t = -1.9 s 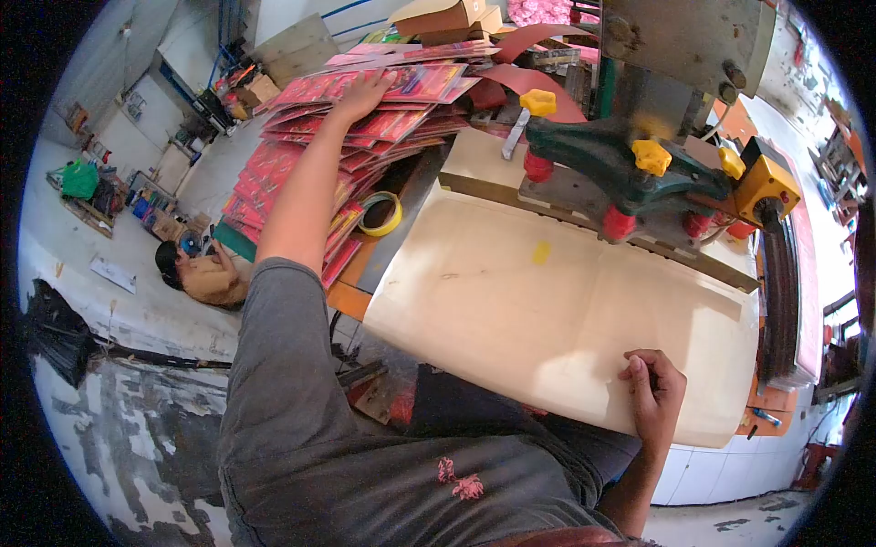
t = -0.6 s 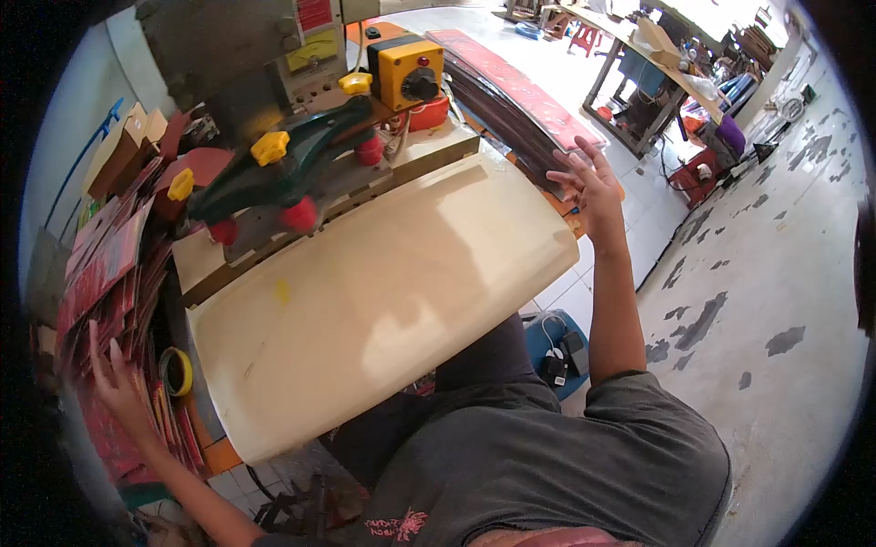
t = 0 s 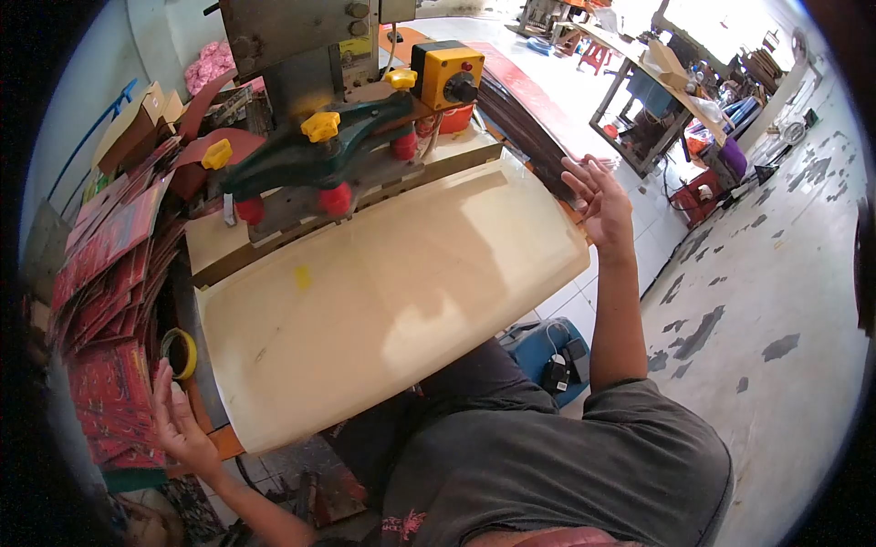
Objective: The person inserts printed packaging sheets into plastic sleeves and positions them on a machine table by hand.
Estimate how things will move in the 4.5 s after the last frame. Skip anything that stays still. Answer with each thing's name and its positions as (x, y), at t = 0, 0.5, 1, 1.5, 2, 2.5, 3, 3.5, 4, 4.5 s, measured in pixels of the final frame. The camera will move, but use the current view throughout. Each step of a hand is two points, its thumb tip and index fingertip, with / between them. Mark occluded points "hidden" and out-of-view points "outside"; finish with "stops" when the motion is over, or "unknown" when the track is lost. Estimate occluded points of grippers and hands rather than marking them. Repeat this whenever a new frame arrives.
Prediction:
long red printed sheet in clear plastic sleeve: (534, 96) (534, 96) (542, 92) (538, 85) (563, 89) (632, 113) (540, 176) (432, 275) (390, 298) (396, 297)
left hand: (170, 392)/(165, 368) (196, 393)/(193, 372) (200, 408)/(200, 388) (203, 412)/(204, 393) (212, 407)/(215, 388) (267, 375)/(269, 357) (330, 397)/(336, 333) (237, 389)/(228, 370) (235, 396)/(218, 382) (231, 400)/(212, 385)
right hand: (595, 163)/(583, 157) (603, 164)/(593, 163) (613, 156)/(599, 156) (597, 125)/(585, 129) (622, 143)/(617, 145) (681, 233)/(677, 232) (677, 256)/(664, 240) (598, 197)/(580, 200) (533, 225)/(531, 215) (542, 242)/(538, 221)

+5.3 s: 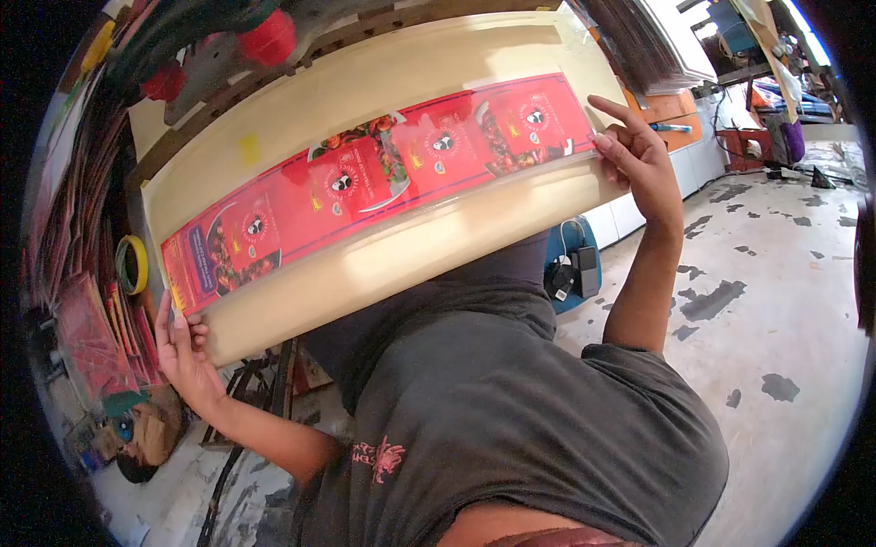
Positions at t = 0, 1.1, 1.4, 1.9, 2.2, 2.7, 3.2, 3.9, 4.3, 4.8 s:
long red printed sheet in clear plastic sleeve: (364, 175) (363, 179) (364, 172) (364, 175) (363, 175) (363, 175) (362, 174) (367, 173) (367, 181) (371, 201)
left hand: (176, 315)/(165, 294) (172, 297)/(174, 294) (171, 316)/(163, 297) (178, 310)/(170, 291) (179, 306)/(170, 289) (171, 305)/(161, 292) (175, 309)/(162, 292) (164, 307)/(172, 304) (163, 316)/(173, 313) (182, 325)/(176, 306)
right hand: (598, 137)/(593, 105) (592, 120)/(596, 130) (598, 138)/(589, 123) (596, 142)/(588, 115) (595, 143)/(587, 115) (597, 145)/(588, 114) (598, 145)/(589, 114) (604, 154)/(600, 116) (608, 148)/(604, 124) (597, 146)/(597, 125)

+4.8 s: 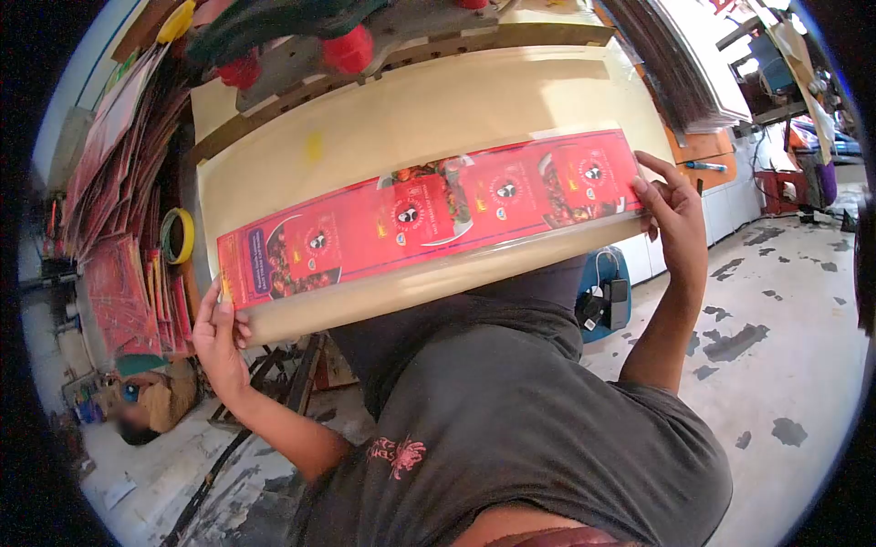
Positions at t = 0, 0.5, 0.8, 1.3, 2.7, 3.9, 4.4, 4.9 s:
left hand: (222, 299)/(217, 281) (227, 309)/(219, 289) (226, 308)/(216, 288) (220, 315)/(206, 297) (233, 305)/(215, 286) (236, 307)/(221, 287) (220, 291)/(224, 280) (225, 285)/(233, 287)
right hand: (635, 180)/(636, 160) (637, 190)/(637, 158) (640, 185)/(638, 161) (642, 187)/(641, 168) (643, 188)/(648, 172) (648, 189)/(649, 174) (657, 178)/(646, 170) (649, 176)/(645, 168)

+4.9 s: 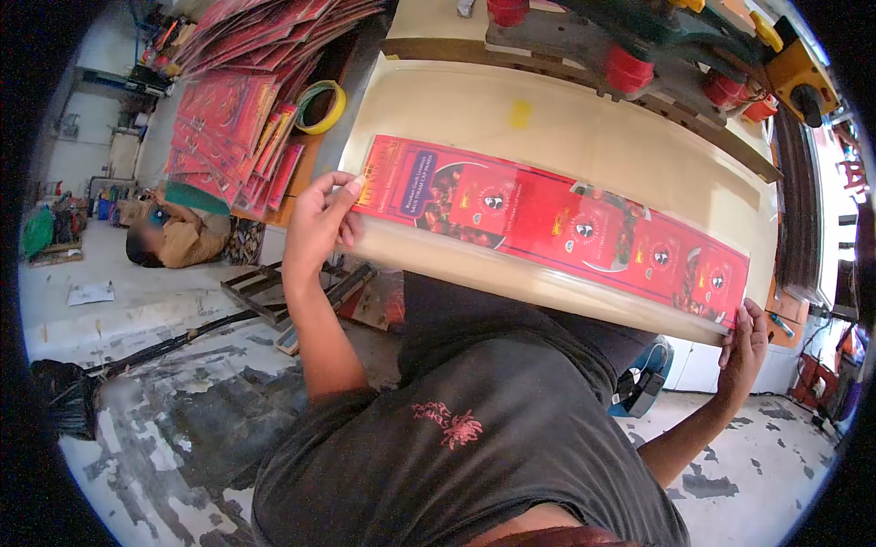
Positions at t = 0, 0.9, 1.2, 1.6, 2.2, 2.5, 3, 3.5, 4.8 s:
long red printed sheet in clear plastic sleeve: (586, 226) (576, 224) (574, 227) (577, 225) (584, 229) (596, 229) (603, 219) (618, 150) (606, 139)
left hand: (358, 183)/(360, 189) (349, 140)/(371, 124) (351, 138)/(374, 126) (357, 152)/(371, 127) (359, 146)/(351, 128) (355, 141)/(346, 117) (372, 149)/(365, 115) (410, 83)/(402, 70) (390, 90)/(371, 100)
right hand: (744, 309)/(743, 300) (751, 305)/(748, 296) (749, 307)/(744, 298) (752, 306)/(749, 292) (756, 310)/(756, 295) (751, 301)/(746, 292) (744, 282)/(750, 266) (750, 222)/(752, 207) (747, 208)/(748, 190)

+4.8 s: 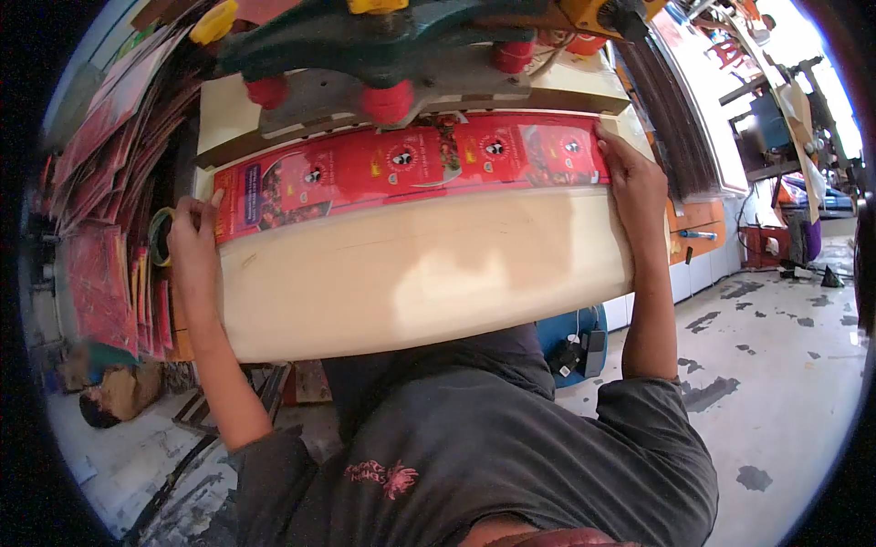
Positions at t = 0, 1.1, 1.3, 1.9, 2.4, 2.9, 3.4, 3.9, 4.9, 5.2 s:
long red printed sheet in clear plastic sleeve: (416, 156) (400, 155) (397, 158) (409, 158) (423, 158) (423, 156) (412, 164) (403, 165) (426, 157) (427, 156)
left hand: (212, 197)/(202, 213) (214, 193)/(208, 184) (213, 196)/(209, 188) (215, 195)/(212, 186) (216, 193)/(213, 188) (214, 195)/(213, 187) (208, 205)/(205, 202) (209, 237)/(208, 226) stops
right hand: (606, 148)/(602, 128) (606, 144)/(603, 128) (604, 145)/(602, 129) (605, 146)/(602, 131) (608, 148)/(605, 133) (606, 147)/(603, 133) (612, 153)/(609, 136) (619, 177)/(614, 156) stops

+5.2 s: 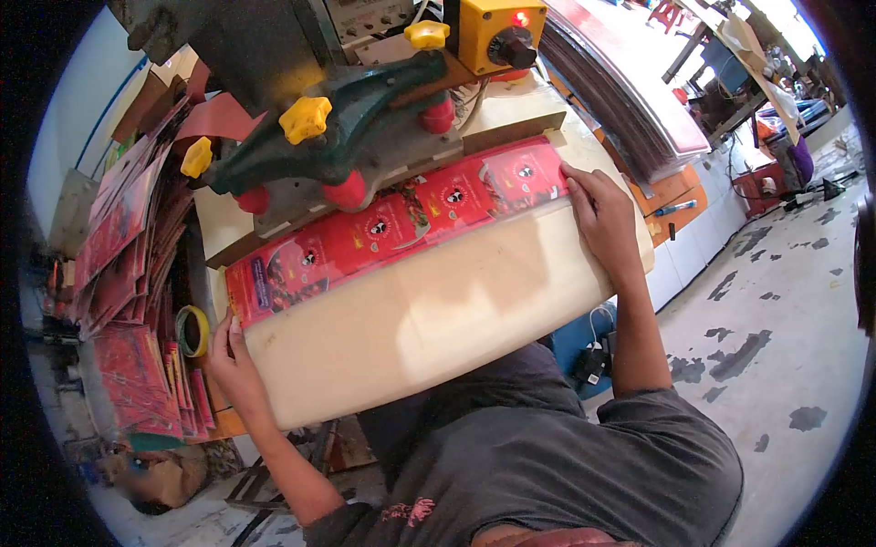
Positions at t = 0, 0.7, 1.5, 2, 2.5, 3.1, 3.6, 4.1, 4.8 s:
long red printed sheet in clear plastic sleeve: (393, 222) (393, 221) (392, 220) (390, 222) (390, 223) (387, 225) (386, 229) (414, 294) (397, 437)
left hand: (232, 324)/(229, 315) (233, 325)/(229, 317) (233, 323)/(228, 314) (223, 325)/(216, 309) (230, 294)/(224, 282) (227, 294)/(222, 282) (222, 296)/(217, 285) (263, 401)/(250, 382) (404, 326)/(392, 300)
right hand: (575, 185)/(567, 168) (575, 185)/(569, 170) (573, 184)/(567, 168) (578, 183)/(571, 169) (555, 154)/(553, 143) (557, 152)/(555, 138) (565, 151)/(567, 128) (570, 165)/(563, 135) (494, 302)/(479, 277)

